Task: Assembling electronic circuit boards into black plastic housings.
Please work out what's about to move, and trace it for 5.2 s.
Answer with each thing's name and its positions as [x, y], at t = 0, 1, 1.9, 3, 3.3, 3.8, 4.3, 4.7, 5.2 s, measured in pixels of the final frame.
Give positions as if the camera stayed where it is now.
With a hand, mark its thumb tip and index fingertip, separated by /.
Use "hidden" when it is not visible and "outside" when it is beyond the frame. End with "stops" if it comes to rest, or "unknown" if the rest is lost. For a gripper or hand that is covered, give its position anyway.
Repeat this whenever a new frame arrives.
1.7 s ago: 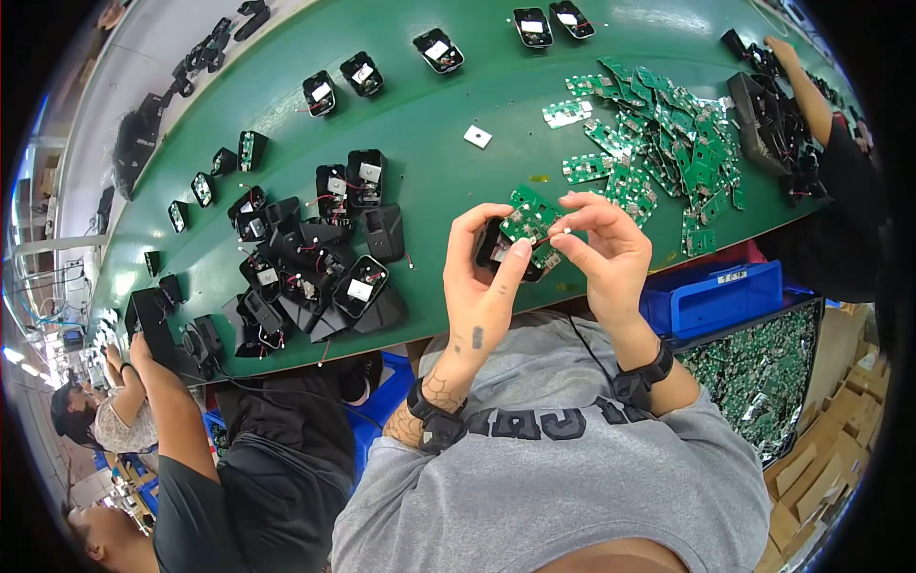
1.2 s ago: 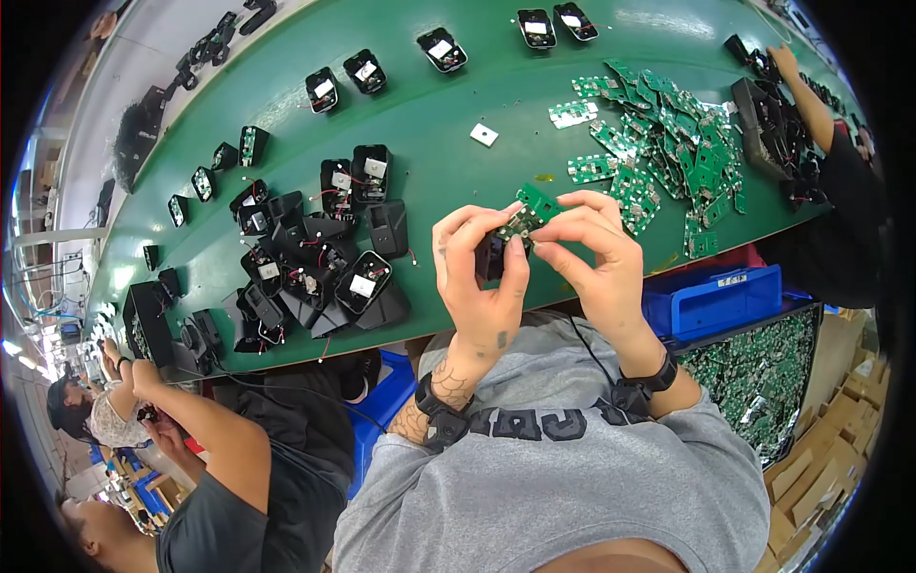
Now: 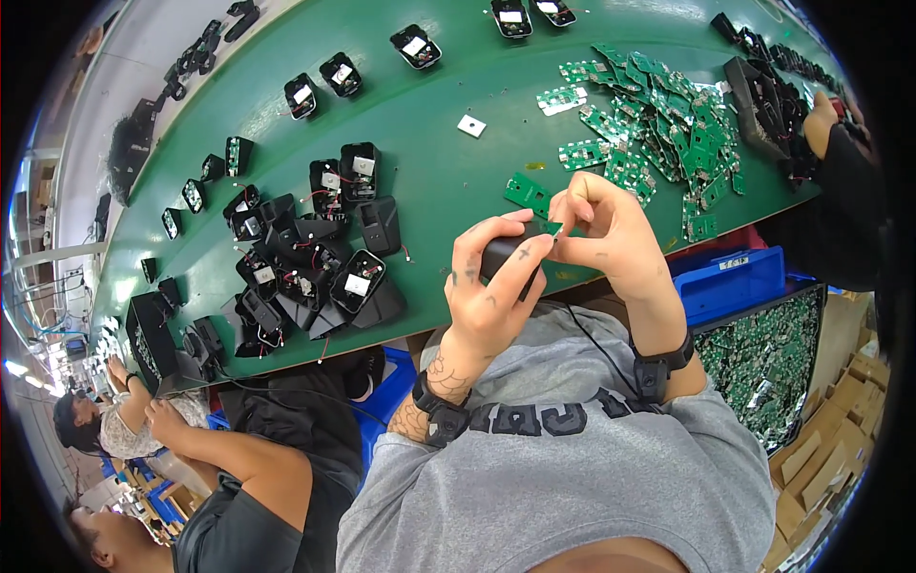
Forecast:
black plastic housing: [508, 258] [493, 254] [494, 263] [494, 264] [487, 261] [484, 250] [509, 257] [531, 243] [542, 243]
green circuit board: [547, 229] [530, 220] [531, 231] [537, 233] [529, 232] [523, 249] [543, 245] [532, 241] [545, 249]
left hand: [532, 251]/[542, 237] [527, 252]/[530, 230] [526, 259]/[533, 244] [530, 254]/[528, 241] [525, 253]/[521, 241] [513, 254]/[469, 205] [525, 270]/[514, 213] [524, 253]/[515, 189] [554, 271]/[514, 186]
right hand: [547, 255]/[589, 219] [533, 242]/[547, 247] [532, 254]/[549, 260] [538, 252]/[547, 258] [531, 253]/[540, 252] [550, 281]/[547, 216] [568, 283]/[548, 231] [556, 279]/[539, 244] [547, 249]/[530, 201]

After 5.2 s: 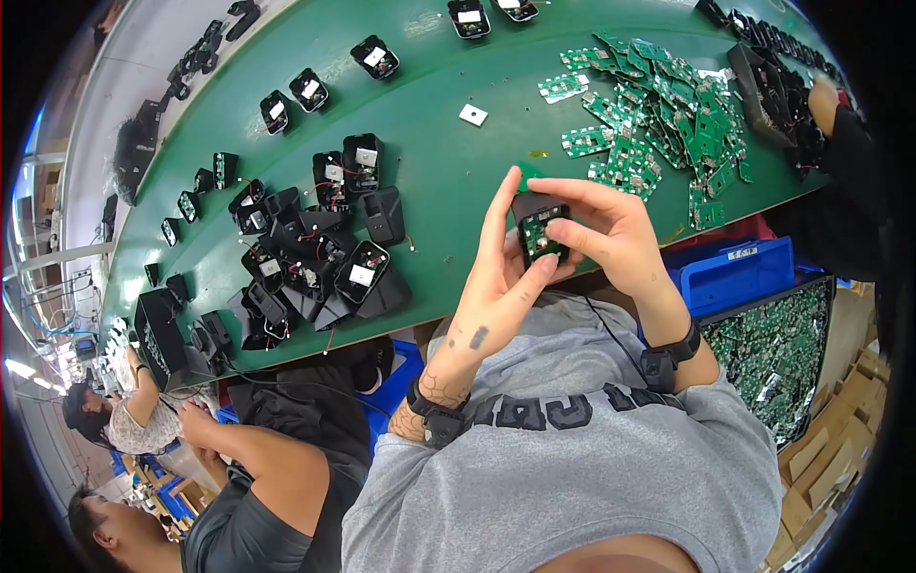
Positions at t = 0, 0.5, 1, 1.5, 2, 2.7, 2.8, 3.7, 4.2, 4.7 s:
black plastic housing: [541, 229] [497, 211] outside stops
green circuit board: [544, 235] [500, 215] outside stops
black plastic housing: [275, 112] [275, 112] [275, 112] [249, 112] [470, 221] [496, 236] [494, 237] [485, 234] stops
green circuit board: [528, 175] [528, 175] [528, 175] [528, 175] [539, 168] [532, 165] [539, 170] [524, 204] [536, 217] [503, 225]
left hand: [554, 257]/[512, 173] [515, 238]/[484, 180] [240, 113]/[234, 109] [248, 114]/[246, 103] [437, 231]/[454, 169] [477, 240]/[489, 190] [472, 239]/[486, 193] [489, 242]/[471, 191] [503, 241]/[484, 191] [500, 226]/[491, 194]
right hand: [547, 236]/[529, 188] [518, 225]/[504, 180] outside [529, 166]/[512, 132] [560, 179]/[546, 151] [555, 215]/[534, 168] [562, 202]/[532, 153] [556, 256]/[531, 192] [565, 266]/[535, 206] [531, 263]/[510, 226]

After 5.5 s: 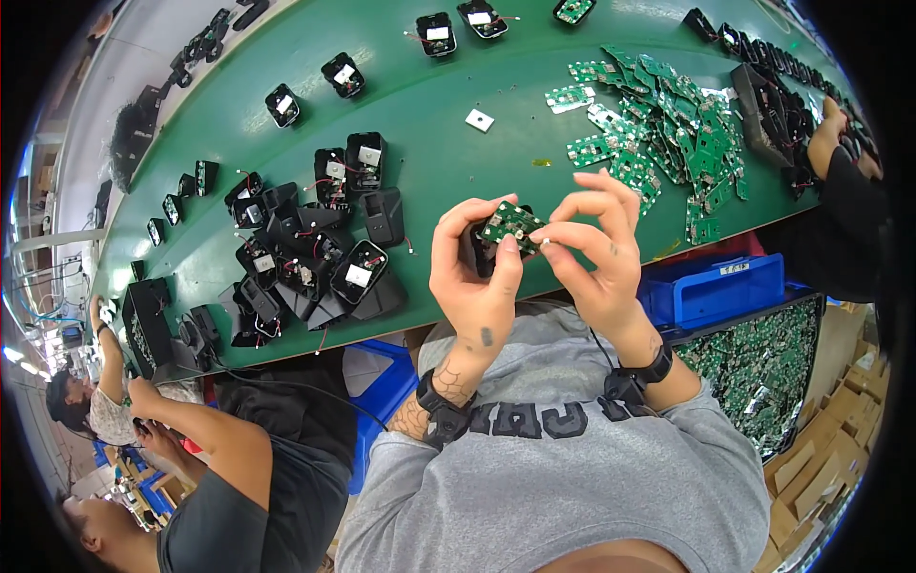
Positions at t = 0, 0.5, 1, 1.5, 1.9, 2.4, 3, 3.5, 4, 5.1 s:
black plastic housing: [484, 246] [495, 266] [499, 276] [498, 288] [496, 284] [495, 283] [488, 246] [512, 256] [535, 254] [259, 97]
green circuit board: [511, 228] [524, 235] [539, 240] [541, 243] [541, 241] [535, 239] [525, 255] [547, 248] [541, 250] [280, 116]
left hand: [514, 238]/[491, 205] [515, 247]/[506, 225] [531, 256]/[528, 239] [533, 263]/[534, 252] [535, 263]/[536, 249] [527, 260]/[526, 243] [510, 247]/[475, 208] [534, 270]/[534, 213] [546, 272]/[519, 178] [294, 139]/[276, 99]
right hand: [551, 243]/[546, 237] [536, 260]/[545, 251] [540, 268]/[551, 263] [544, 274]/[554, 277] [547, 274]/[556, 279] [536, 271]/[553, 271] [546, 301]/[532, 238] [552, 292]/[548, 236] [551, 297]/[542, 253] [579, 134]/[581, 115]

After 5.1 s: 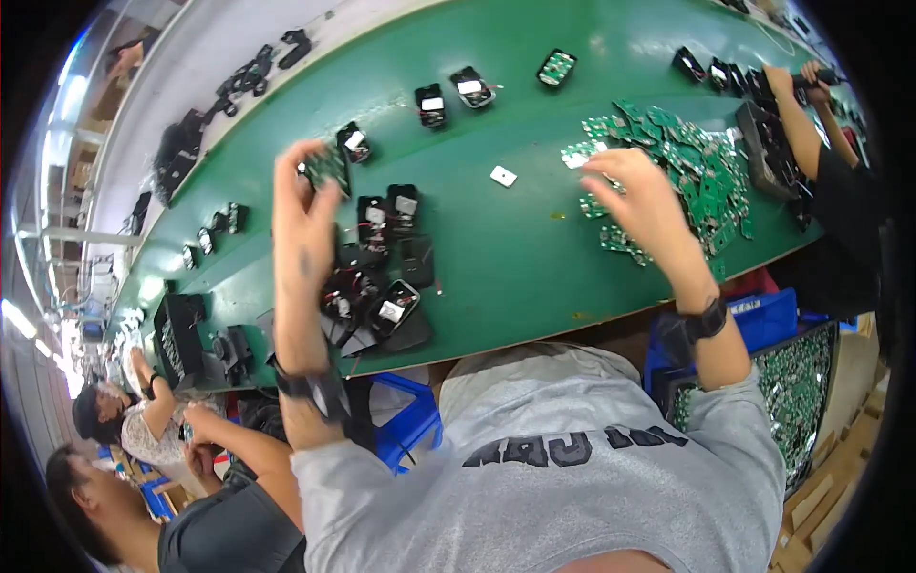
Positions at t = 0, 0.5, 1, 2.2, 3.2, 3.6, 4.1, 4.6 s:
black plastic housing: [325, 170] [270, 194] [279, 190] stops
green circuit board: [326, 169] [302, 178] [277, 188] stops
black plastic housing: [353, 142] [353, 142] [275, 157] [545, 269] [556, 286] [554, 279] [521, 283] [538, 290]
green circuit board: [582, 153] [545, 185] [550, 190] [612, 238] [563, 270] [568, 275] [537, 262] [560, 263]
left hand: [336, 188]/[321, 150] [288, 174]/[280, 167] [273, 153]/[267, 154] [570, 278]/[544, 220] [557, 269]/[549, 245] [562, 271]/[560, 237] [535, 271]/[519, 243] [553, 278]/[548, 259]
right hand: [587, 187]/[589, 169] [553, 206]/[563, 180] [576, 215]/[546, 185] [637, 274]/[597, 199] [581, 314]/[565, 272] [582, 277]/[578, 262] [564, 286]/[565, 274] [562, 294]/[569, 290]

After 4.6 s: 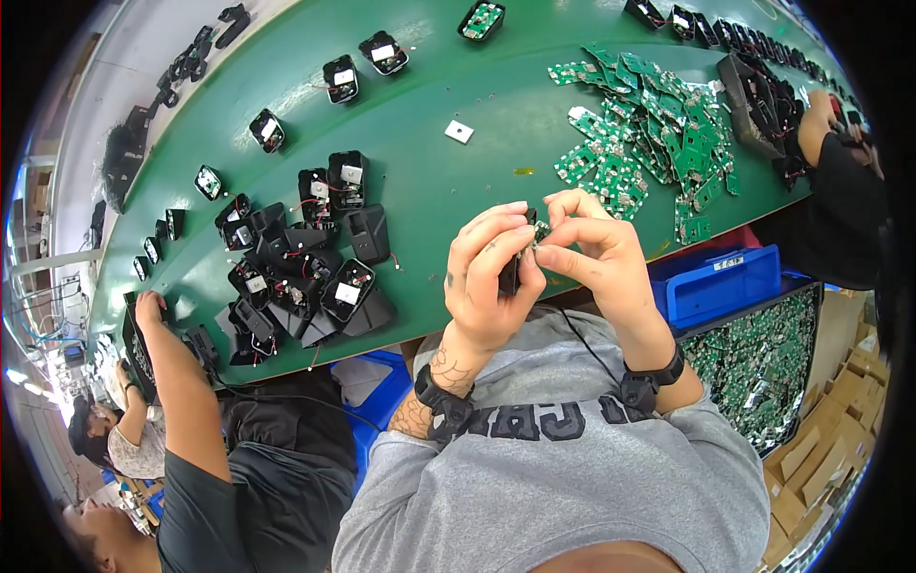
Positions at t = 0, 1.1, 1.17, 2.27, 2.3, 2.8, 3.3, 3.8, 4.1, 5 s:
black plastic housing: [512, 258] [553, 249] [554, 248] [582, 236] [582, 233] [575, 227] [554, 244] [555, 235] [548, 232] [551, 227]
green circuit board: [538, 233] [576, 260] [576, 261] [585, 235] [586, 232] [574, 223] [558, 241] [558, 231] [553, 231] [552, 221]
left hand: [529, 247]/[524, 228] [508, 248]/[489, 214] [511, 252]/[497, 216] [537, 253]/[517, 187] [540, 254]/[517, 185] [549, 249]/[520, 180] [558, 261]/[531, 179] [552, 258]/[527, 174] [544, 256]/[520, 180] [535, 251]/[528, 183]
right hand: [540, 264]/[548, 259] [542, 305]/[534, 260] [543, 300]/[536, 257] [551, 282]/[544, 243] [552, 279]/[546, 240] [556, 238]/[542, 195] [558, 245]/[546, 192] [559, 238]/[548, 182] [556, 234]/[544, 181] [551, 233]/[546, 180]

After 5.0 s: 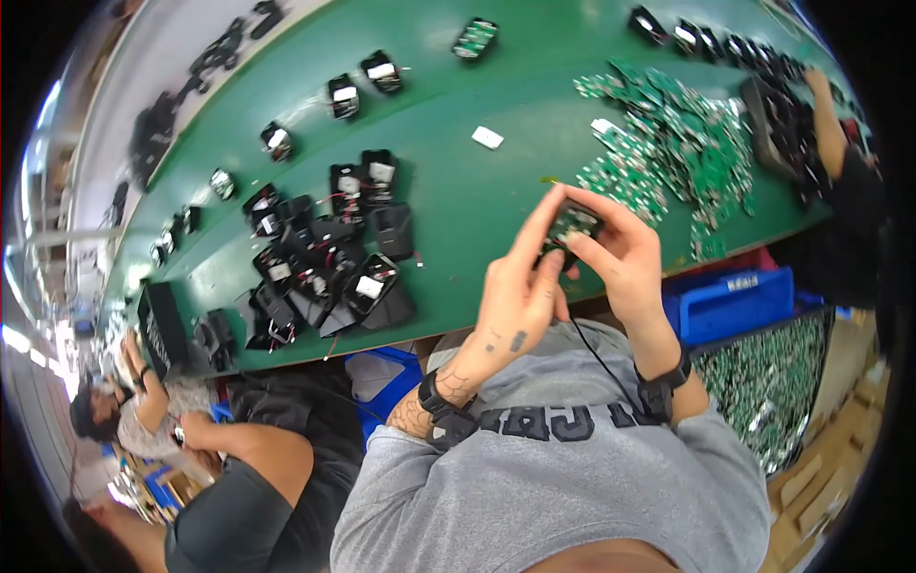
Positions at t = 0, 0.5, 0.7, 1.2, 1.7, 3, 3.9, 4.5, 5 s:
black plastic housing: [571, 233] [200, 135] [268, 120] [288, 127] stops
green circuit board: [572, 228] [197, 134] [266, 118] [287, 126] stops
black plastic housing: [276, 140] [276, 140] [276, 140] [282, 137] [275, 192] [478, 256] [492, 241] [496, 240] [505, 262]
green circuit board: [597, 173] [597, 173] [597, 173] [597, 173] [564, 182] [536, 215] [543, 258] [523, 257] [534, 247]
left hand: [554, 256]/[551, 190] [287, 112]/[297, 105] [306, 107]/[298, 105] [289, 135]/[275, 135] [262, 183]/[269, 146] [462, 261]/[461, 223] [509, 253]/[475, 204] [515, 255]/[483, 205] [528, 260]/[511, 221]
right hand: [571, 240]/[568, 189] [636, 179]/[632, 153] [628, 185]/[621, 167] [647, 181]/[650, 168] [569, 210]/[577, 175] [569, 233]/[537, 212] [563, 302]/[545, 241] [543, 295]/[520, 265] [554, 256]/[554, 237]

